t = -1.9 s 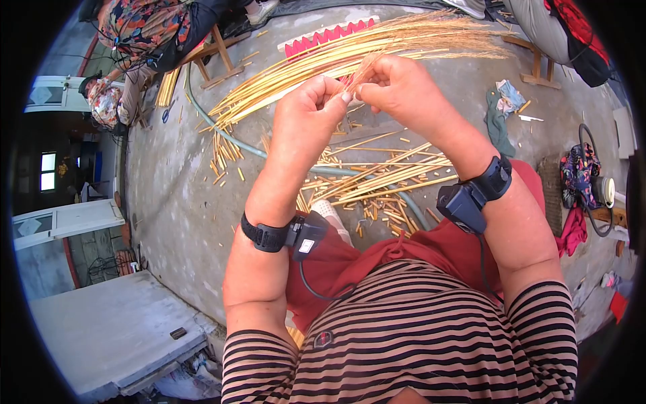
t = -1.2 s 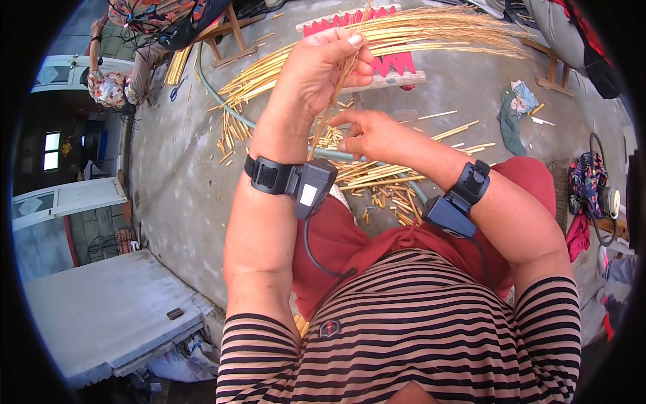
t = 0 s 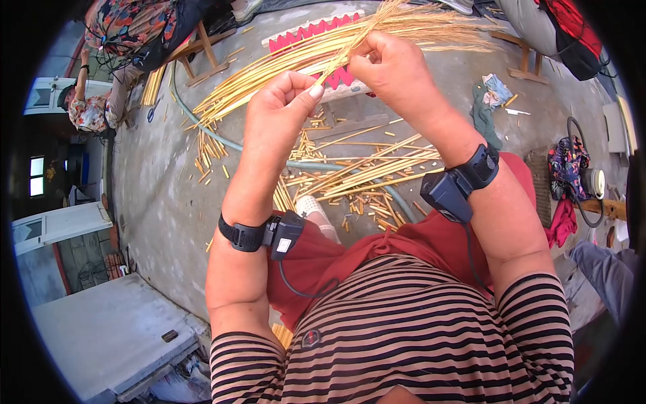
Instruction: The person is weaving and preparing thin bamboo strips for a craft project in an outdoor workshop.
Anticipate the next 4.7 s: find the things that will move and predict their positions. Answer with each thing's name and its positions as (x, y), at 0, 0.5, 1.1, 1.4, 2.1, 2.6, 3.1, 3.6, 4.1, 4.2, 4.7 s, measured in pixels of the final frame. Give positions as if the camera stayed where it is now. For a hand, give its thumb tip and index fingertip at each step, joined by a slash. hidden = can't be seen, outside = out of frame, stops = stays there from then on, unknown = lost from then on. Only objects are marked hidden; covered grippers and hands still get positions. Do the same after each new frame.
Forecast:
thin reed stalk with feathery tip: (331, 69) (305, 77) (331, 78) (338, 73) (338, 73) (243, 171) (212, 211) (270, 201) hidden hidden hidden
left hand: (323, 85)/(321, 86) (290, 78)/(308, 84) (319, 83)/(329, 91) (331, 81)/(332, 81) (326, 83)/(336, 90) (194, 75)/(201, 61) (218, 231)/(214, 216) (278, 220)/(274, 211) (264, 205)/(259, 201) (254, 206)/(252, 200) (176, 81)/(185, 69)
right hand: (358, 58)/(360, 59) (352, 63)/(346, 61) (340, 80)/(339, 79) (342, 80)/(339, 81) (345, 79)/(344, 83) (375, 41)/(368, 50) (379, 64)/(374, 73) (360, 110)/(352, 101) (351, 119)/(337, 106) (354, 119)/(339, 106) (349, 116)/(337, 106)

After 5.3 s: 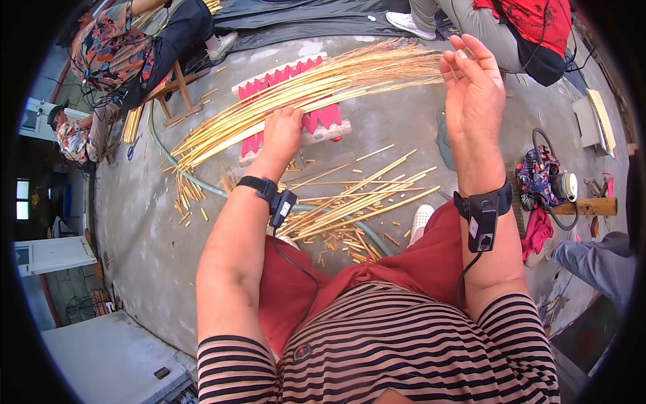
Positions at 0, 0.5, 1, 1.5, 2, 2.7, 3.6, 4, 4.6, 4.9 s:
thin reed stalk with feathery tip: hidden (316, 115) (311, 108) (292, 153) (282, 138) (288, 139) (278, 137) (289, 137) (292, 140) (269, 145)
left hand: (297, 122)/(301, 114) (302, 117)/(299, 117) (252, 134)/(249, 131) (278, 161)/(273, 137) (277, 148)/(282, 141) (283, 151)/(286, 146) (274, 152)/(277, 155) (287, 151)/(288, 150) (288, 151)/(289, 155) (269, 155)/(271, 159)
right hand: (461, 51)/(466, 39) (469, 57)/(471, 46) (389, 90)/(384, 88) (323, 113)/(322, 120) (281, 147)/(286, 151) (299, 125)/(301, 134) (295, 124)/(300, 134) (295, 134)/(297, 136) (308, 134)/(309, 134) (324, 118)/(325, 119)

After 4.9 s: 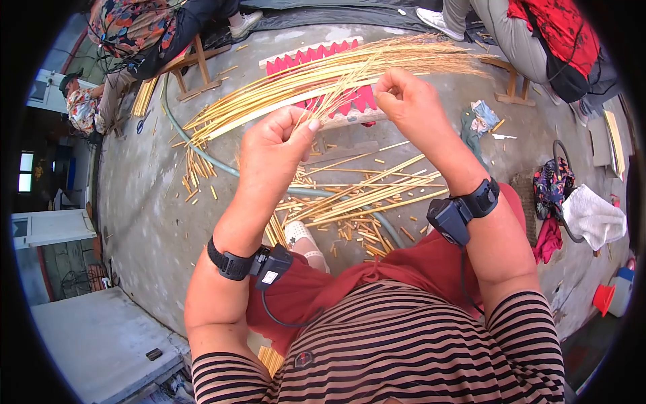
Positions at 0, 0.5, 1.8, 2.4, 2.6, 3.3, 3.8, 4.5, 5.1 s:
thin reed stalk with feathery tip: (318, 113) (324, 119) (337, 126) (341, 130) (346, 130) (378, 89) (389, 95) (381, 92) (384, 99)
left hand: (318, 124)/(318, 128) (319, 132)/(317, 131) (325, 129)/(337, 130) (335, 153)/(340, 152) (351, 125)/(352, 115) (373, 97)/(373, 90) (385, 104)/(384, 97) (378, 102)/(375, 100) (382, 105)/(379, 104)
right hand: (377, 95)/(376, 96) (371, 95)/(369, 99) (359, 97)/(362, 104) (373, 90)/(371, 94) (362, 99)/(363, 104) (399, 92)/(397, 89) (401, 100)/(397, 97) (430, 74)/(431, 73) (409, 91)/(411, 90)

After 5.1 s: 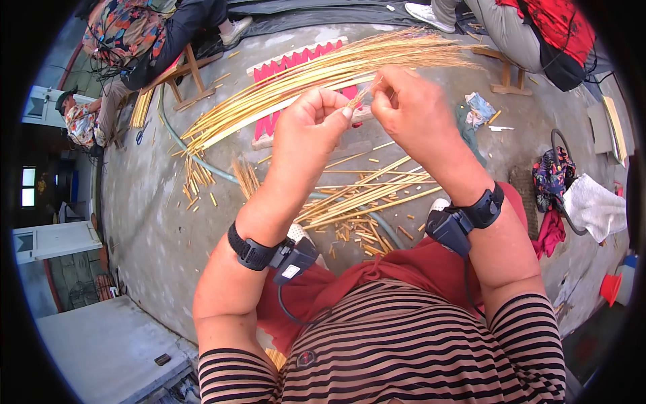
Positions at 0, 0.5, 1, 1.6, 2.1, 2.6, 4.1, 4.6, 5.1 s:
thin reed stalk with feathery tip: (355, 102) (308, 151) (334, 110) (333, 104) (336, 105) (322, 97) hidden (245, 248) (243, 210)
left hand: (353, 108)/(350, 108) (307, 82)/(317, 77) (319, 96)/(342, 110) (332, 118)/(332, 116) (332, 116)/(331, 118) (317, 113)/(315, 118) (177, 136)/(181, 135) (244, 260)/(246, 252) (246, 217)/(244, 209)
right hand: (382, 90)/(385, 90) (313, 170)/(316, 171) (356, 92)/(353, 103) (340, 114)/(341, 114) (345, 116)/(344, 117) (368, 81)/(365, 76) (362, 93)/(361, 99) (364, 188)/(364, 177) (356, 204)/(353, 188)

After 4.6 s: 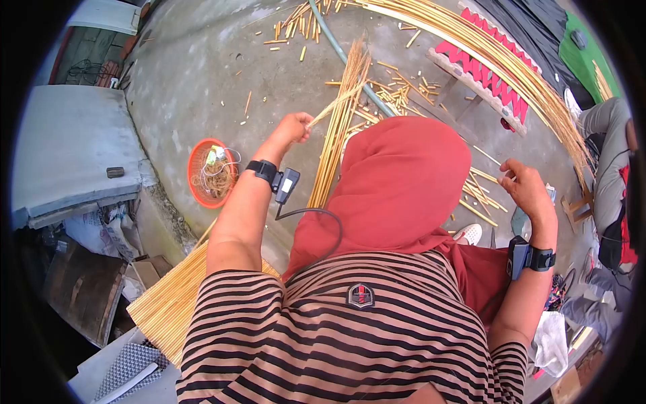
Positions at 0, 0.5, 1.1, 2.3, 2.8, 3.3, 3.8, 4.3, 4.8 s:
thin reed stalk with feathery tip: (318, 118) (340, 86) hidden hidden hidden hidden hidden hidden hidden
pair of pale bare reed strips: (439, 35) (439, 35) (439, 35) (439, 35) (439, 35) (439, 35) (462, 56) (474, 90) (433, 157)
left hand: (307, 128)/(314, 123) (338, 94)/(341, 86) (351, 126)/(335, 116) (383, 22)/(383, 23) (538, 96)/(538, 94) (524, 81)/(525, 78) (514, 92)/(517, 85) (532, 130)/(532, 125) (460, 178)/(459, 177)
right hand: (504, 179)/(508, 172) (495, 184)/(500, 171) (483, 195)/(487, 174) (506, 205)/(506, 192) (528, 193)/(524, 179) (527, 198)/(524, 183) (524, 208)/(524, 198) (544, 208)/(543, 197) (608, 211)/(606, 211)

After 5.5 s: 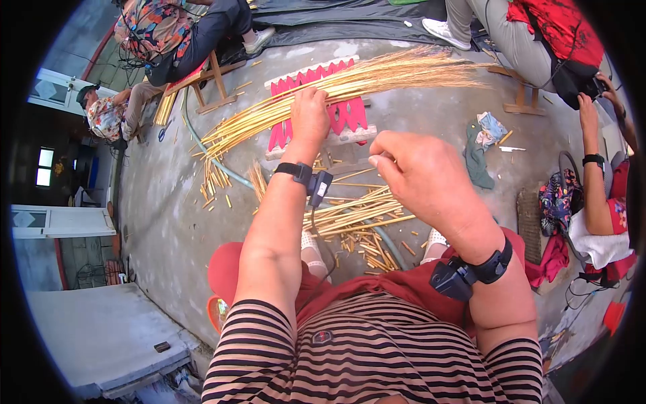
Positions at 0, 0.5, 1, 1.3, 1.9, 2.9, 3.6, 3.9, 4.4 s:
reed stalk with brown feathery tip: hidden hidden (306, 115) (305, 127) (308, 153) (329, 128) (309, 130) (314, 136) (305, 140)
left hand: (323, 101)/(325, 95) (300, 115)/(300, 112) (300, 115)/(301, 110) (304, 123)/(307, 121) (302, 161)/(312, 160) (328, 132)/(323, 138) (306, 141)/(306, 147) (314, 145)/(316, 151) (329, 135)/(328, 136)
right hand: (382, 159)/(385, 152) (368, 206)/(376, 196) (361, 216)/(365, 207) (366, 224)/(368, 212) (337, 122)/(338, 124) (337, 135)/(338, 138) (351, 108)/(346, 113) (340, 114)/(338, 114) (334, 131)/(333, 130)

